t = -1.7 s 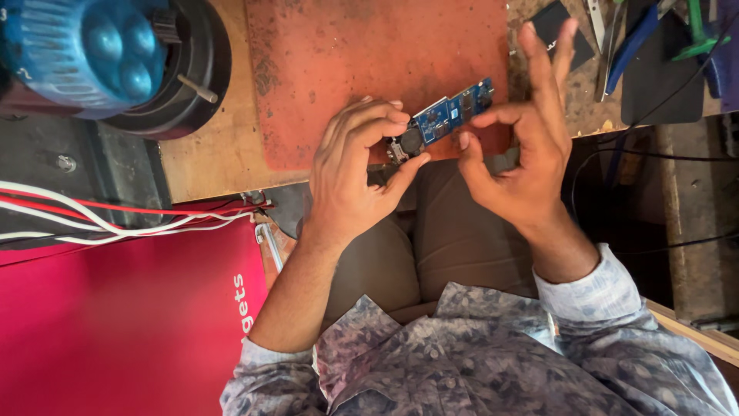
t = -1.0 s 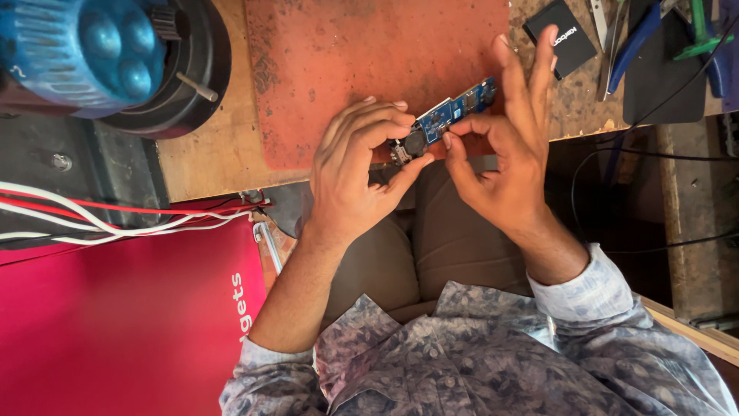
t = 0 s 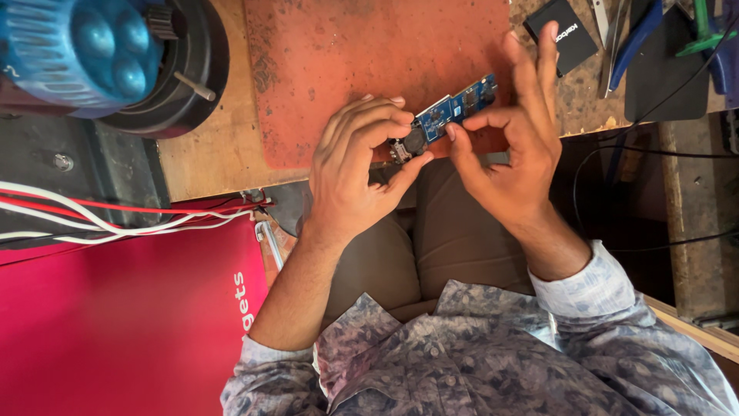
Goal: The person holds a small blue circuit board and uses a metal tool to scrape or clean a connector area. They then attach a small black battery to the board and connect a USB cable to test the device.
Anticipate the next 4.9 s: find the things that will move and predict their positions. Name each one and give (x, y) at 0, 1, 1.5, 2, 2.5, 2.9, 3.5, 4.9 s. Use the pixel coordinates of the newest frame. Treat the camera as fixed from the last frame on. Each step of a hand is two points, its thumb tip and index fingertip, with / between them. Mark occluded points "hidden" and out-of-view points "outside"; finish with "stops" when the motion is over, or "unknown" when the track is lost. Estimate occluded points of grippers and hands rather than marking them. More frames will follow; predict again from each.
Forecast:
small blue phone circuit board: (443, 118) (449, 117) (455, 114) (461, 114) (467, 114) (481, 111) (486, 111) (624, 148)
left hand: (426, 153)/(400, 126) (429, 154)/(403, 126) (437, 152)/(410, 122) (440, 151)/(416, 124) (445, 152)/(419, 127) (461, 152)/(436, 122) (463, 149)/(437, 122) (583, 181)/(542, 128)
right hand: (456, 129)/(473, 126) (459, 127)/(505, 108) (473, 116)/(521, 94) (468, 119)/(523, 96) (479, 112)/(525, 100) (488, 120)/(552, 92) (484, 115)/(549, 98) (667, 173)/(730, 99)

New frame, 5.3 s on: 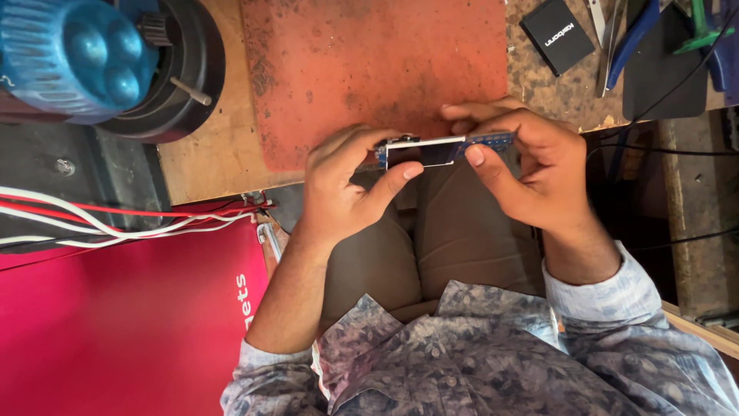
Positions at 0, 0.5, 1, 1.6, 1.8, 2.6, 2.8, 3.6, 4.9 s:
small blue phone circuit board: (445, 149) (457, 140) (447, 146) (456, 155) (460, 158) (461, 160) (460, 159) (463, 165) (529, 325)
left hand: (420, 169)/(400, 135) (433, 177)/(405, 115) (436, 179)/(416, 123) (444, 188)/(429, 136) (448, 189)/(434, 137) (446, 190)/(428, 139) (446, 189)/(428, 140) (435, 176)/(424, 149) (527, 371)/(493, 356)
right hand: (471, 151)/(472, 141) (503, 140)/(500, 126) (496, 141)/(483, 131) (495, 146)/(482, 123) (497, 148)/(483, 128) (524, 143)/(504, 120) (521, 138)/(506, 129) (523, 155)/(522, 142) (584, 295)/(597, 260)

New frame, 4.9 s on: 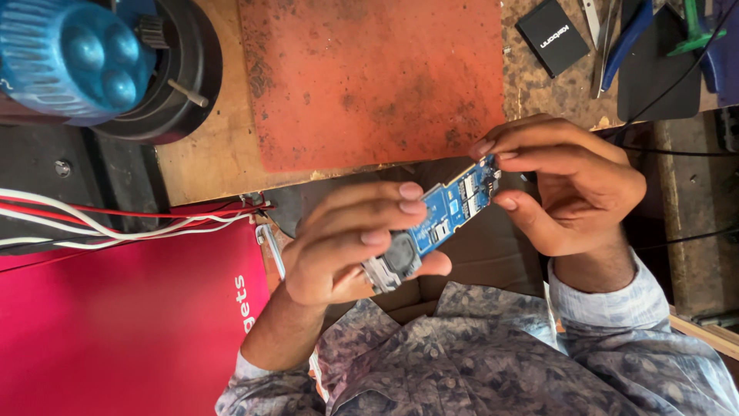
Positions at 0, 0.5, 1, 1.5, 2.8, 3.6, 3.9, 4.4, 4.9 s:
small blue phone circuit board: (439, 218) (463, 237) (468, 247) (465, 270) (453, 325) (446, 310) (446, 307) stops
metal tweezers: (604, 49) (604, 49) (604, 49) (604, 49) (598, 218) (543, 236) (553, 227) (551, 221) (552, 221)
left hand: (441, 269)/(385, 226) (464, 304)/(441, 301) (488, 270)/(448, 239) (479, 281)/(448, 262) (485, 343)/(418, 306) (474, 323)/(417, 297) (473, 320)/(420, 297) stops
right hand: (497, 194)/(506, 157) (494, 204)/(503, 175) (608, 189)/(621, 176) (628, 234)/(635, 232) (588, 290)/(597, 278) (514, 291)/(528, 293) (520, 285)/(534, 290) (516, 280)/(532, 281) (517, 276)/(532, 277)

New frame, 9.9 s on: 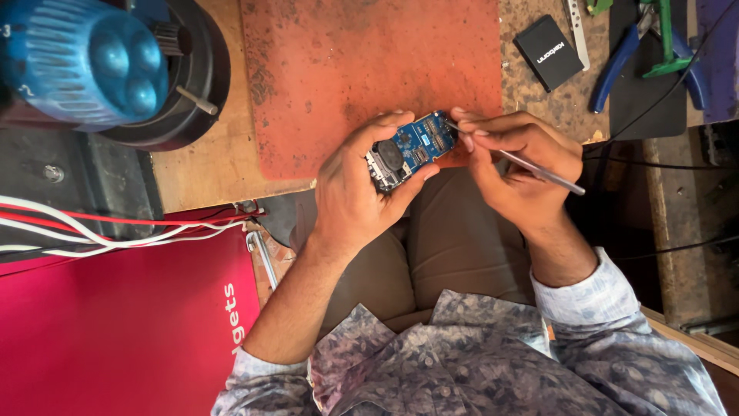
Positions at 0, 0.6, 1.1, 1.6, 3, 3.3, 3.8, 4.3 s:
metal tweezers: (515, 158) (519, 161) (520, 167) (522, 164) (511, 148) (521, 154) (503, 178) (509, 175)
right hand: (470, 137)/(483, 142) (470, 141)/(482, 144) (470, 143)/(482, 146) (470, 141)/(484, 146) (485, 123)/(507, 102) (489, 131)/(503, 124) (470, 150)/(486, 148) (470, 148)/(485, 146)

